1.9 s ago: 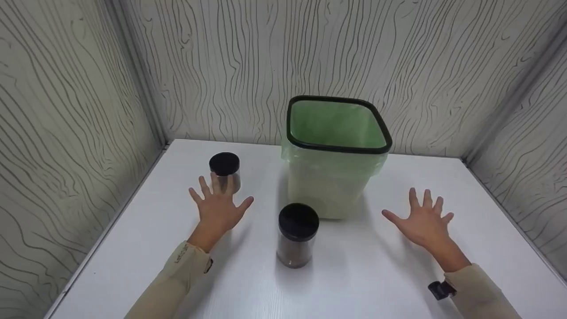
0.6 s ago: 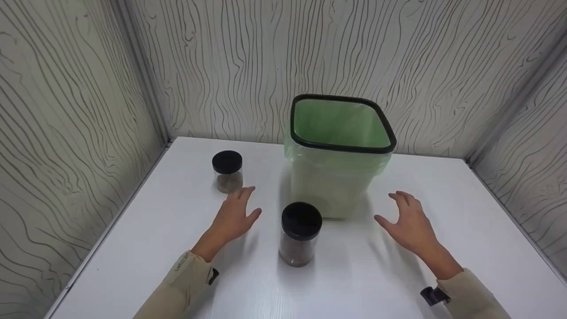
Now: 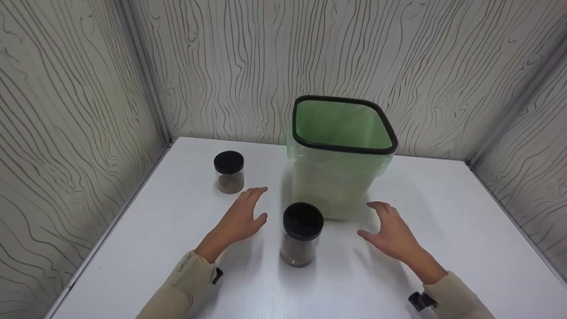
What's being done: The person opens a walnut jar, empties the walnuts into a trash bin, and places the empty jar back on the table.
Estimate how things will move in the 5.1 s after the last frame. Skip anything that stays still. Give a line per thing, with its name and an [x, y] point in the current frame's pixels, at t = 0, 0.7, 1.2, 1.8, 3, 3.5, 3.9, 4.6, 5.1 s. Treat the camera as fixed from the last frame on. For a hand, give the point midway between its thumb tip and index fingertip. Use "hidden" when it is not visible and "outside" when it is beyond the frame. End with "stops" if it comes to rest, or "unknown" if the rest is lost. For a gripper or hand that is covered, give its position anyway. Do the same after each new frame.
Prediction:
clear walnut jar: [300, 242] [300, 242] [300, 242] [300, 242] [311, 245] [322, 245] [327, 242] stops
left hand: [273, 209] [290, 216] [302, 221] [307, 224] [306, 227] [311, 230] [315, 231] [318, 233] [319, 235]
right hand: [371, 225] [338, 242] [322, 248] [311, 249] [317, 248] [327, 247] [334, 247] stops

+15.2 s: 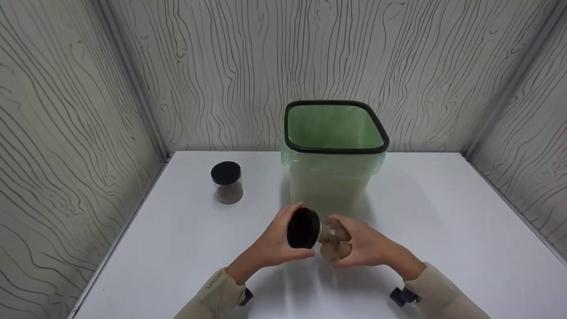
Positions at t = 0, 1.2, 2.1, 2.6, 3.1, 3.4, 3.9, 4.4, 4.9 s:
clear walnut jar: [330, 238] [331, 240] [332, 243] [332, 240] [332, 237] [332, 234] [332, 231] [333, 229] [337, 227]
black jar lid: [304, 229] [305, 229] [305, 236] [304, 230] [300, 226] [297, 226] [291, 227] [283, 230] [272, 230]
left hand: [315, 234] [318, 234] [316, 241] [318, 236] [315, 231] [312, 230] [306, 231] [295, 234] [284, 235]
right hand: [334, 249] [335, 250] [336, 252] [336, 249] [337, 247] [339, 246] [341, 244] [345, 240] [349, 240]

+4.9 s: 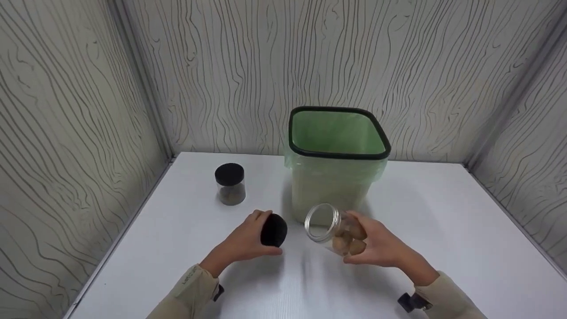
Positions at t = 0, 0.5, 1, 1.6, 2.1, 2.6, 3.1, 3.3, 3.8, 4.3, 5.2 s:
clear walnut jar: [337, 231] [339, 231] [340, 231] [340, 232] [339, 231] [340, 232] [339, 232] [340, 231] [341, 231] [346, 227] [379, 191]
black jar lid: [273, 230] [258, 233] [244, 239] [239, 241] [239, 242] [237, 244] [237, 244] [237, 244] hidden hidden hidden
left hand: [284, 238] [266, 240] [254, 246] [250, 250] [250, 251] [261, 225] [278, 175] [284, 164] [292, 145] [302, 140] [301, 141]
right hand: [348, 245] [350, 244] [350, 244] [351, 245] [350, 244] [351, 245] [351, 245] [351, 246] [352, 245] [358, 240] [391, 208]

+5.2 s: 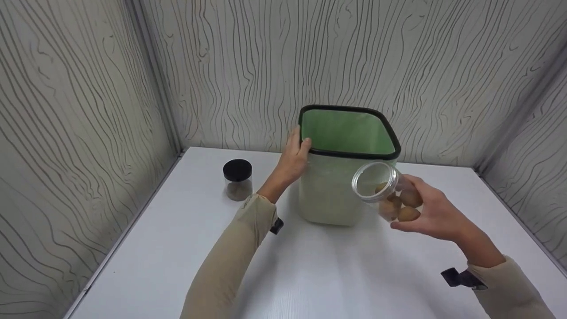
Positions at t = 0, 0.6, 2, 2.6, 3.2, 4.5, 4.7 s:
clear walnut jar: [387, 192] [408, 163] [416, 130] [407, 126] [404, 127] [396, 130] [393, 130]
right hand: [399, 209] [419, 182] [430, 147] [429, 141] [426, 138] [419, 132] [417, 131]

